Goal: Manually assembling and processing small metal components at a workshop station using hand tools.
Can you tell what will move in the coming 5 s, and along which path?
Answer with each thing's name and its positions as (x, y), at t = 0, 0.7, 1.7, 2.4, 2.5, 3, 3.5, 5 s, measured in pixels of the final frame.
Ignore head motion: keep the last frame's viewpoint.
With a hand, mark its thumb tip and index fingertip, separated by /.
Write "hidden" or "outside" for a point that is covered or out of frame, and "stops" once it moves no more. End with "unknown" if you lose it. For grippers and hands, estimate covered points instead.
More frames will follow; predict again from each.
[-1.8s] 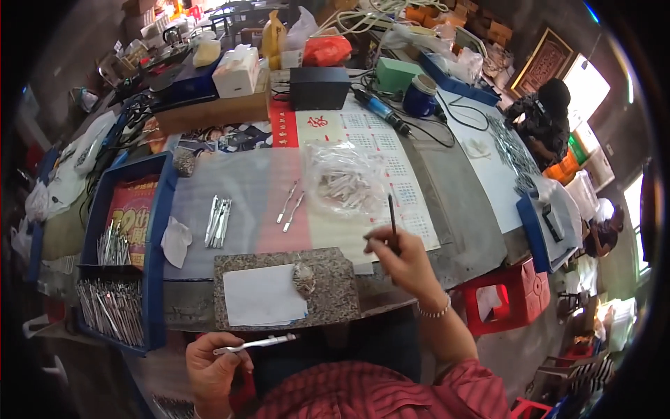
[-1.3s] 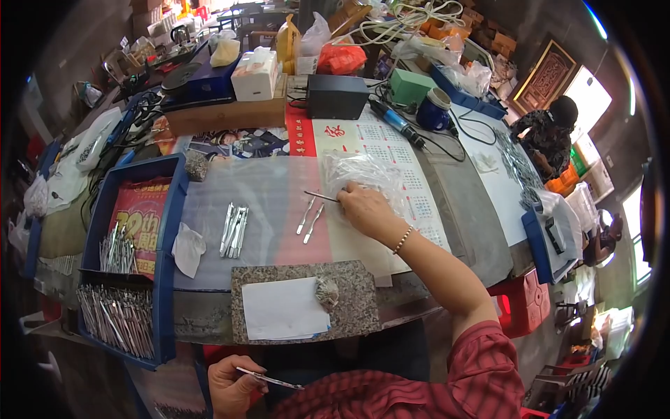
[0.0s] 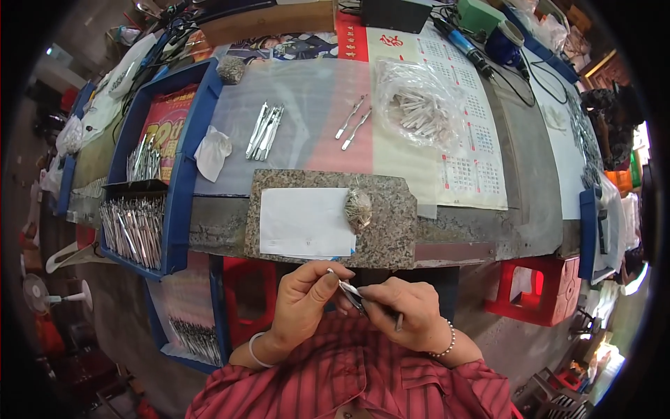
dark-handled screwdriver-like tool: (396, 314) (348, 344) (299, 272) (299, 232) (313, 219) (331, 259) (385, 364) (483, 330)
slim silver metal handle: (349, 293) (320, 291) hidden (275, 243) (283, 244) (292, 243) (303, 243) hidden
small white plastic insert: (349, 287) (322, 293) hidden hidden hidden hidden hidden hidden
left hand: (331, 276)/(348, 272) (305, 293)/(307, 284) (266, 248)/(261, 239) (267, 248)/(262, 239) (267, 249)/(263, 240) (266, 247)/(262, 239) (265, 246)/(260, 239) (321, 127)/(319, 123)
right hand: (369, 302)/(366, 291) (348, 305)/(334, 286) (259, 269)/(265, 249) (268, 229)/(276, 233) (297, 200)/(299, 214) (292, 255)/(299, 239) outside (478, 336)/(446, 315)

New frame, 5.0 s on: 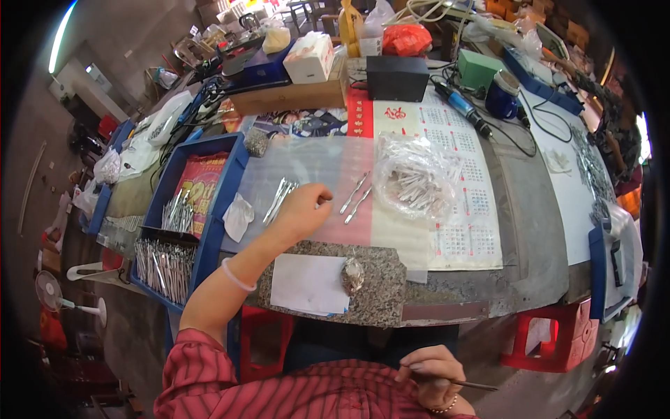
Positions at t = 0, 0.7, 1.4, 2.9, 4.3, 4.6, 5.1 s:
dark-handled screwdriver-like tool: (450, 380) (468, 302) (409, 170) (426, 316) (361, 382) (348, 381) (441, 358)
slim silver metal handle: (354, 193) (317, 189) (272, 326) (367, 374) (359, 344) (359, 355) (355, 348)
small white plastic insert: hidden hidden hidden (390, 329) (359, 343) hidden hidden
left hand: (328, 203)/(327, 199) (300, 208)/(299, 206) (238, 319)/(242, 313) (355, 336)/(358, 329) (355, 329)/(362, 325) (352, 354)/(357, 345) (327, 337)/(331, 335)
right hand: (442, 385)/(417, 366) (442, 307)/(432, 297) (423, 187)/(427, 184) (384, 342)/(386, 335) (371, 368)/(367, 350) (377, 370)/(375, 362) (407, 355)/(407, 333)

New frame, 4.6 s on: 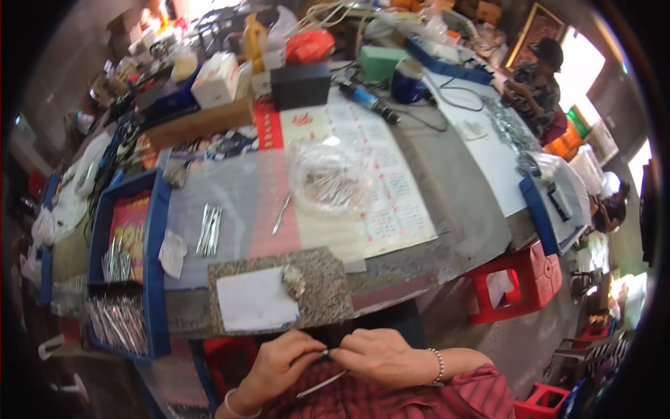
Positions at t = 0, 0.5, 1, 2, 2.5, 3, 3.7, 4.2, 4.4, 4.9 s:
dark-handled screwdriver-like tool: (327, 382) (405, 332) (399, 325) (315, 335) (270, 335) (243, 326) (256, 312) (330, 336) (334, 338) (292, 355)
slim silver metal handle: (326, 354) (316, 344) (302, 340) (259, 318) (247, 324) (244, 322) (239, 320) (256, 318) stops
left hand: (320, 356)/(321, 346) (289, 346)/(292, 343) (278, 345)/(277, 342) (241, 324)/(237, 318) (236, 326)/(235, 318) (229, 323)/(225, 316) stops
right hand: (350, 364)/(344, 356) (371, 339)/(363, 319) (369, 334)/(359, 325) (312, 329)/(298, 326) (241, 337)/(245, 324) (215, 332)/(221, 321) (233, 320)/(237, 316) (311, 335)/(305, 333) (311, 340)/(302, 338) (242, 335)/(245, 319)

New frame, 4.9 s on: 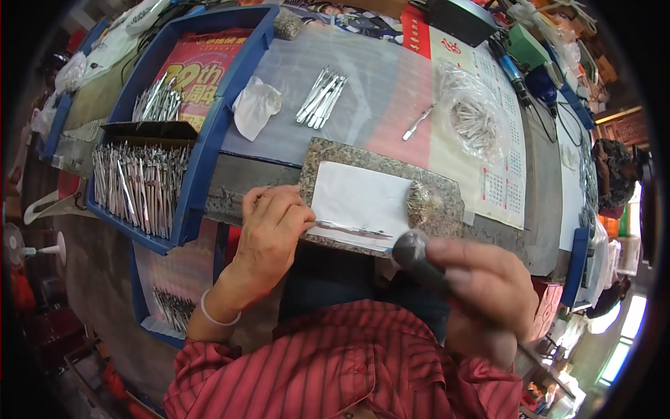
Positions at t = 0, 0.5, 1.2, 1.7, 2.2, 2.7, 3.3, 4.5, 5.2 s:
dark-handled screwdriver-like tool: (471, 309) (400, 243) (435, 286) (403, 296) (357, 285) hidden hidden hidden (536, 311)
slim silver metal handle: (352, 230) (336, 227) (318, 168) hidden hidden hidden hidden hidden hidden
left hand: (304, 223)/(308, 215) (309, 224)/(311, 217) (282, 181)/(280, 176) (290, 106)/(285, 108) (383, 313)/(385, 311) (372, 302)/(372, 296) (375, 296)/(376, 288) (393, 306)/(395, 298) (380, 287)/(382, 289)
right hand: (392, 262)/(397, 237) (352, 240)/(368, 237) (417, 297)/(406, 300) (395, 310)/(393, 305) (362, 301)/(359, 293) (371, 297)/(371, 291) (375, 288)/(363, 283) (402, 308)/(402, 307) (534, 305)/(524, 296)

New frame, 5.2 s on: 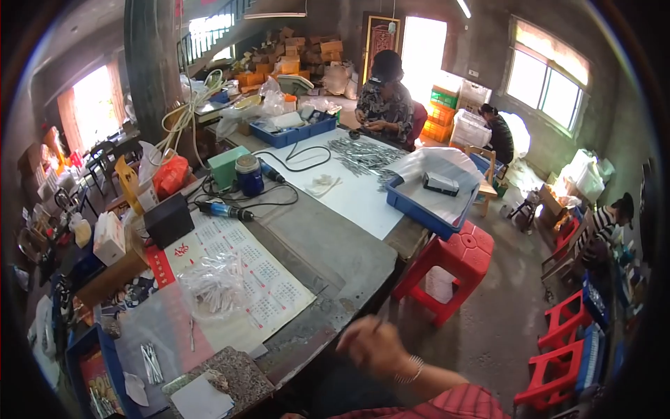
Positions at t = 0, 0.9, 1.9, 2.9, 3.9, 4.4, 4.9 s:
dark-handled screwdriver-like tool: (375, 330) hidden outside outside (261, 319) (206, 305) (202, 302)
slim silver metal handle: (192, 334) (192, 334) (192, 334) (196, 330) outside outside outside
left hand: (299, 418)/(304, 418) (285, 397)/(284, 391) outside (196, 341)/(193, 346) outside outside outside
right hand: (360, 336)/(349, 339) outside outside outside (259, 342)/(259, 338) (220, 305)/(220, 302) (214, 302)/(215, 299)

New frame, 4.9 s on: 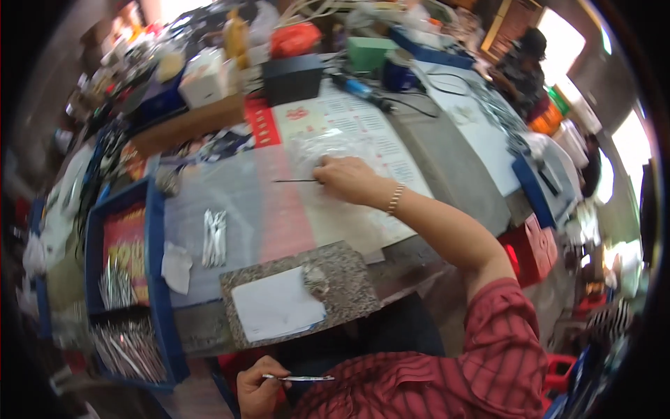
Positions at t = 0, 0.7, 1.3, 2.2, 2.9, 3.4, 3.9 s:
dark-handled screwdriver-like tool: (306, 181) (377, 152) (428, 274) hidden hidden (449, 283) (430, 291)
slim silver metal handle: (297, 378) (336, 377) (389, 336) (368, 352) (392, 363) hidden hidden
small white plastic insert: hidden hidden (399, 311) (371, 329) (399, 315) (415, 304) (397, 313)
left hand: (278, 379)/(284, 373) (316, 372)/(321, 368) (385, 329)/(390, 323) (360, 343)/(365, 344) (386, 346)/(388, 348) (498, 385)/(497, 376) outside/(503, 418)
right hand: (323, 186)/(325, 182) (360, 169)/(358, 169) (403, 299)/(404, 293) (381, 319)/(375, 311) (415, 316)/(409, 308) (422, 309)/(419, 304) (410, 315)/(403, 308)

